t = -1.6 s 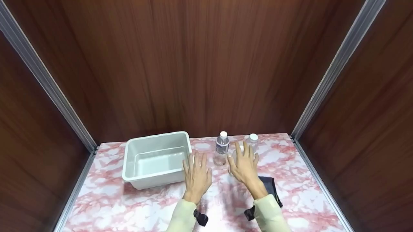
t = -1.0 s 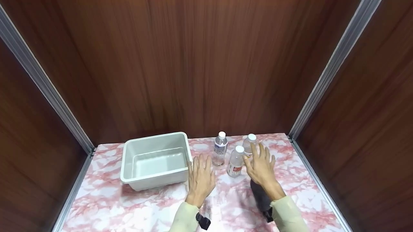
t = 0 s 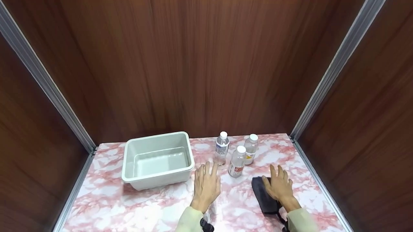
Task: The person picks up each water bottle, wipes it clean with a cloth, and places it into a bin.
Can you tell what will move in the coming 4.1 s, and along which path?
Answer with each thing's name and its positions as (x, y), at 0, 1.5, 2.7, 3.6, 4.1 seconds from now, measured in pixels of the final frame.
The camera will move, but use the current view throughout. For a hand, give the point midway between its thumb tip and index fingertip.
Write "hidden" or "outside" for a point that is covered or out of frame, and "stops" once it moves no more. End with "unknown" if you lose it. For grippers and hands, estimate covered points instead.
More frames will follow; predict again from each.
dark gray cloth: (264, 196) (263, 190) (262, 186) (271, 176) (274, 166)
left hand: (220, 167) (222, 172) (222, 167) (234, 159) (241, 155)
right hand: (270, 168) (265, 185) (268, 185) (276, 176) (278, 165)

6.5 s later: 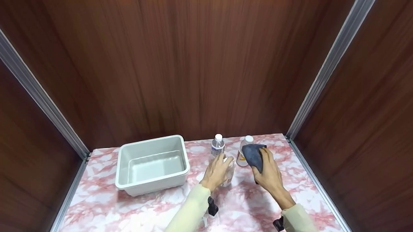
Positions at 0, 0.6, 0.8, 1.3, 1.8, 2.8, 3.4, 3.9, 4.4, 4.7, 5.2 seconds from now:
dark gray cloth: (254, 157) (249, 157) (247, 157) (246, 157) (242, 158) (236, 162) (231, 164) (229, 166) stops
right hand: (259, 155) (254, 154) (252, 154) (251, 154) (248, 156) (242, 158) (236, 161) (231, 165) stops

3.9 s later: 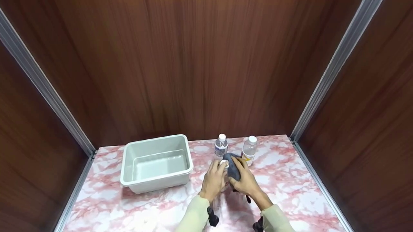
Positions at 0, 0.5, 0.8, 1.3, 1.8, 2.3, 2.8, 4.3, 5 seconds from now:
dark gray cloth: (232, 166) (232, 168) (231, 169) (231, 169) (232, 170) (232, 172) (232, 175) (238, 171) (234, 169)

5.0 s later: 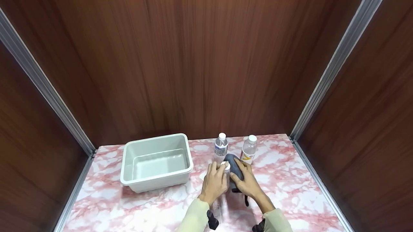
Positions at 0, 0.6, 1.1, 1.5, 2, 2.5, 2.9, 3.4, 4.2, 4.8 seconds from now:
dark gray cloth: (234, 168) (231, 171) (231, 172) (231, 173) (231, 175) (231, 176) (231, 178) (232, 181) (232, 188) (232, 188)
right hand: (236, 163) (236, 165) (235, 165) (235, 166) (235, 168) (235, 169) (235, 172) (235, 175) (234, 180) (236, 179)

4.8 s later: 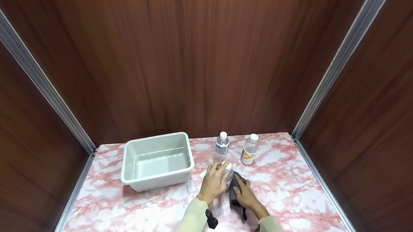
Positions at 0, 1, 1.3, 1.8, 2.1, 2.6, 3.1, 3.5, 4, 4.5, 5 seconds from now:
dark gray cloth: (234, 188) (239, 172) (237, 172) (234, 173) (232, 175) (233, 176) (232, 177) stops
right hand: (237, 178) (244, 166) (243, 165) (239, 167) (237, 167) (236, 169) (236, 170) stops

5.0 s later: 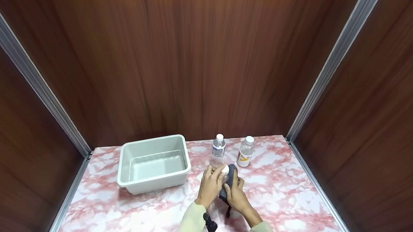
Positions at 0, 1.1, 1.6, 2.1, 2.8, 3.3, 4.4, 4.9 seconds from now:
dark gray cloth: (228, 181) (228, 185) (227, 191) (227, 192) (235, 180) (234, 176) (229, 180) (229, 181)
right hand: (234, 175) (232, 179) (231, 183) (232, 184) (241, 175) (240, 171) (232, 174) (233, 176)

